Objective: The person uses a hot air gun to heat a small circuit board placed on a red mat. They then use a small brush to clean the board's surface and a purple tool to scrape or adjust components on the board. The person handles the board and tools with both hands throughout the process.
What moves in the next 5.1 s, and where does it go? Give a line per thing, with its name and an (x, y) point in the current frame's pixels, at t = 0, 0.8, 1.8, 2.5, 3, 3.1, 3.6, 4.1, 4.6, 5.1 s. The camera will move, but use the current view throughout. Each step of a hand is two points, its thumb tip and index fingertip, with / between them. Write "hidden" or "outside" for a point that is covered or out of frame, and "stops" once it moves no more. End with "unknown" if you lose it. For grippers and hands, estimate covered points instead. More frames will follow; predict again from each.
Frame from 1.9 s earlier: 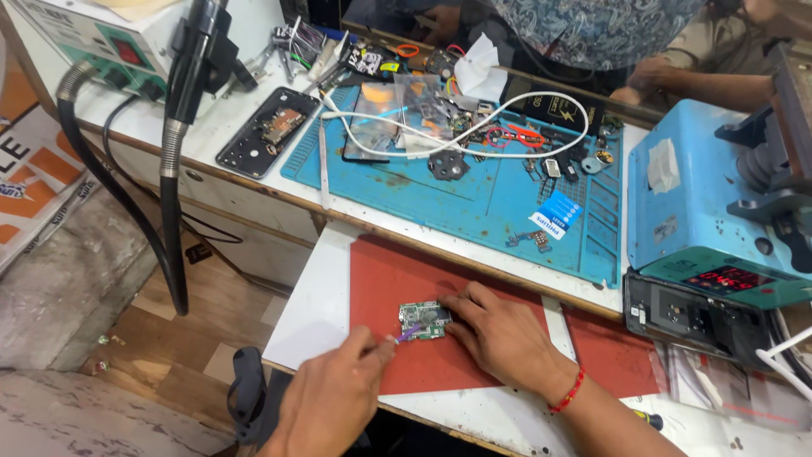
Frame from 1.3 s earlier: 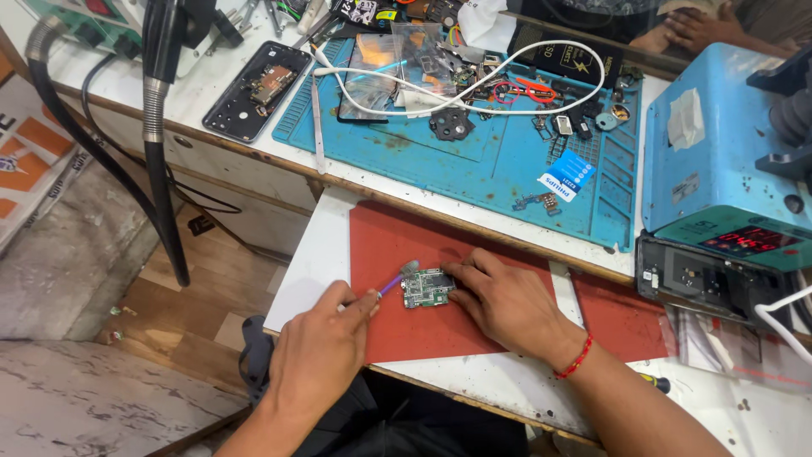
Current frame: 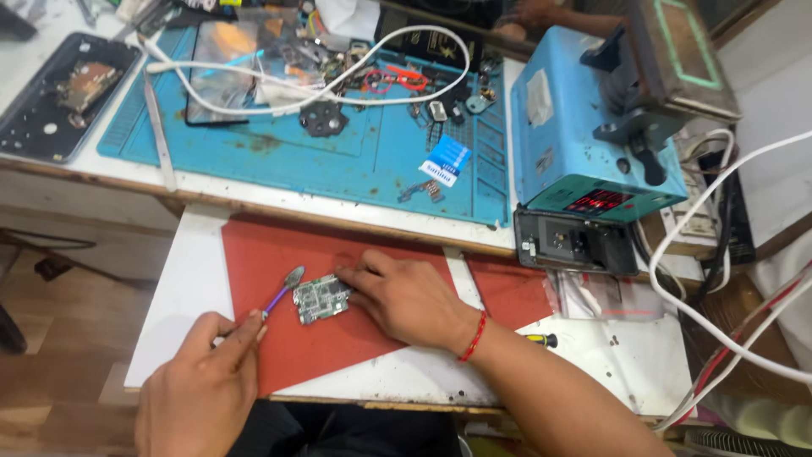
purple toothbrush: (275, 301) (279, 297) (278, 298) (296, 312) (358, 292) (340, 303) (364, 285) (358, 325) (355, 284) (351, 287)
left hand: (270, 342)/(275, 319) (265, 341)/(275, 315) (269, 337)/(273, 329) (288, 342)/(312, 321) (322, 323)/(291, 280) (327, 322)/(293, 285) (323, 324)/(291, 287) (326, 335)/(295, 304) (329, 329)/(297, 305) (333, 323)/(299, 293)
right hand: (353, 302)/(339, 268) (354, 300)/(339, 270) (356, 294)/(345, 266) (316, 362)/(314, 338) (396, 336)/(378, 300) (392, 343)/(362, 304) (396, 348)/(370, 302) (399, 374)/(376, 319) (392, 330)/(367, 285) (406, 336)/(369, 293)

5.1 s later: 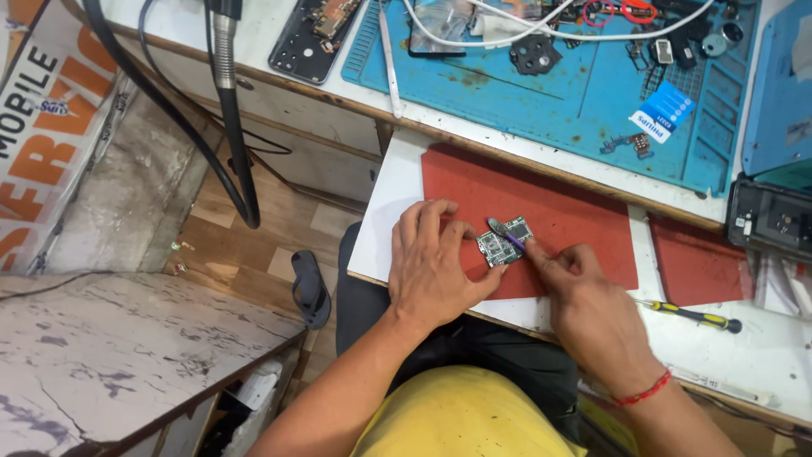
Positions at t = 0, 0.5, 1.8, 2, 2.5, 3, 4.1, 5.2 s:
purple toothbrush: (511, 239) (495, 244) (506, 248) (509, 254) (502, 256) (493, 259) (501, 256) (516, 249)
right hand: (562, 295)/(529, 247) (552, 293)/(518, 247) (556, 292)/(527, 244) (562, 300)/(528, 251) (561, 296)/(522, 245) (546, 306)/(518, 250) (564, 290)/(521, 249) (552, 314)/(522, 257)

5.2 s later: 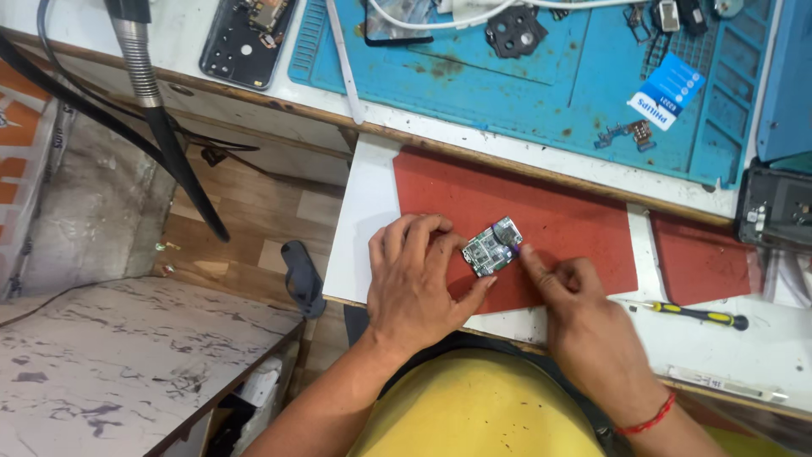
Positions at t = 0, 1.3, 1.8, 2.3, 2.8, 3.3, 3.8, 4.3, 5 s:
purple toothbrush: (515, 245) (522, 241) (501, 245) (501, 270) (490, 254) (510, 247) (509, 233) (521, 224) (513, 229)
right hand: (556, 315)/(522, 255) (567, 307)/(523, 245) (561, 301)/(514, 246) (557, 318)/(514, 260) (551, 305)/(507, 248) (559, 303)/(517, 247) (557, 290)/(518, 239) (564, 290)/(527, 238) (566, 292)/(527, 233)

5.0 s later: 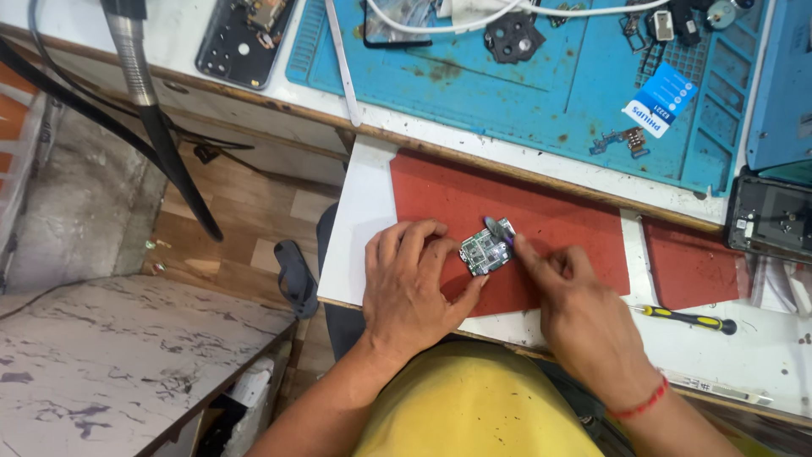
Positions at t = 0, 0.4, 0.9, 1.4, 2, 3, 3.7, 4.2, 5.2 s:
purple toothbrush: (506, 235) (494, 252) (483, 255) (491, 246) (490, 241) (489, 244) (500, 234) (503, 229) (492, 262)
small green circuit board: (487, 249) (487, 246) (486, 239) (484, 232) (478, 237) (479, 244) (483, 248) (489, 247) (493, 248)
left hand: (480, 282)/(454, 250) (478, 278)/(454, 243) (473, 273)/(453, 236) (471, 268)/(456, 231) (463, 273)/(449, 232) (469, 280)/(448, 238) (475, 282)/(453, 242) stops
right hand: (557, 299)/(520, 240) (554, 304)/(516, 246) (546, 316)/(505, 251) (535, 310)/(504, 242) (532, 313)/(497, 247) (537, 305)/(499, 239) (546, 299)/(507, 244) (550, 293)/(515, 235) (558, 309)/(510, 252)

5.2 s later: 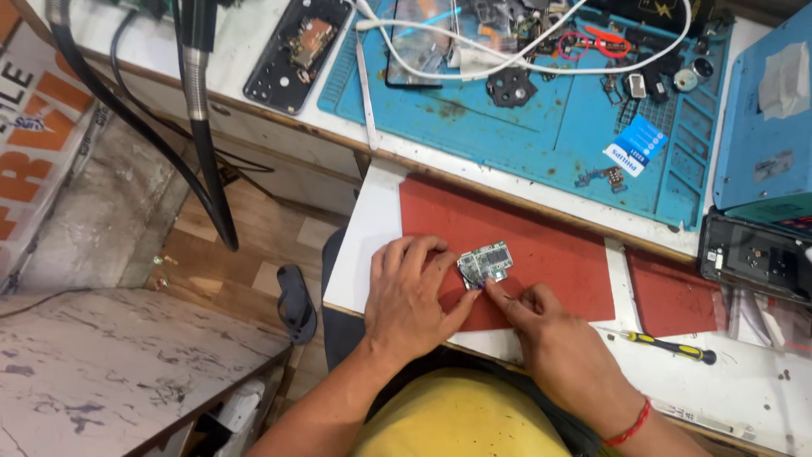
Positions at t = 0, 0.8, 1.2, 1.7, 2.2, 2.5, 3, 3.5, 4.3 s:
purple toothbrush: (483, 278) (505, 258) (473, 269) (491, 284) (484, 271) (530, 252) (530, 311) (513, 289) (492, 261)
small green circuit board: (485, 264) (482, 263) (483, 261) (483, 259) (507, 262) (500, 267) (509, 310) (490, 250) (487, 263)
left hand: (471, 292)/(451, 253) (470, 290)/(450, 254) (469, 290)/(450, 250) (470, 290)/(449, 246) (472, 286)/(455, 246) (489, 292)/(467, 239) (494, 310)/(480, 288) (454, 257)/(445, 260) (478, 295)/(450, 264)
right hand: (542, 324)/(500, 269) (549, 329)/(510, 265) (521, 320)/(488, 265) (539, 332)/(498, 278) (540, 313)/(500, 260) (559, 312)/(533, 256) (526, 274)/(501, 227) (508, 261)/(481, 222) (537, 302)/(508, 257)

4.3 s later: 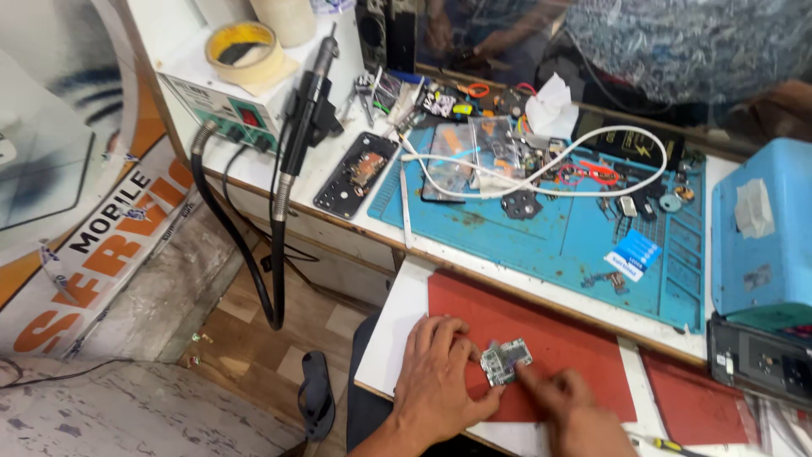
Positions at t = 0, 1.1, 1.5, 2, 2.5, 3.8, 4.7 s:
purple toothbrush: (510, 363) (496, 366) (516, 344) (517, 366) (511, 369) (507, 386) (515, 345)
left hand: (496, 391)/(470, 358) (489, 379)/(465, 344) (489, 379)/(466, 344) (488, 380)/(465, 346) (486, 380)/(464, 345) (489, 384)/(470, 335) (491, 382)/(470, 346)
right hand: (556, 409)/(526, 360) (550, 407)/(518, 356) (549, 406)/(518, 353) (560, 425)/(526, 367) (560, 423)/(525, 365) (551, 438)/(514, 378) (557, 409)/(522, 359)

